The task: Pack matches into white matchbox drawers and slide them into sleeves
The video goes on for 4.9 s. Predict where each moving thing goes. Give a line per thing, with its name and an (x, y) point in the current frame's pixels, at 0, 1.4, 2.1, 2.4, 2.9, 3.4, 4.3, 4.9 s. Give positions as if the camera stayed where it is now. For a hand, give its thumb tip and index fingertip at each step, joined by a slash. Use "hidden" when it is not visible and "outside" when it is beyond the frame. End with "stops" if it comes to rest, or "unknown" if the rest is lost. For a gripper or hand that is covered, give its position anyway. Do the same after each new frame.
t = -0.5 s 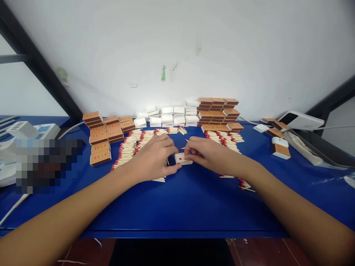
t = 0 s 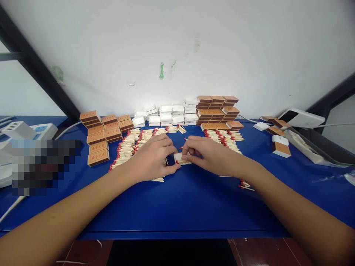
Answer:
red-tipped wooden match: hidden (192, 153) (191, 154) (190, 153) (190, 152) (185, 161) stops
right hand: (184, 155)/(188, 158) (195, 151)/(198, 152) (195, 147)/(199, 151) (192, 148)/(196, 153) (190, 149)/(195, 153) (187, 150)/(191, 154) stops

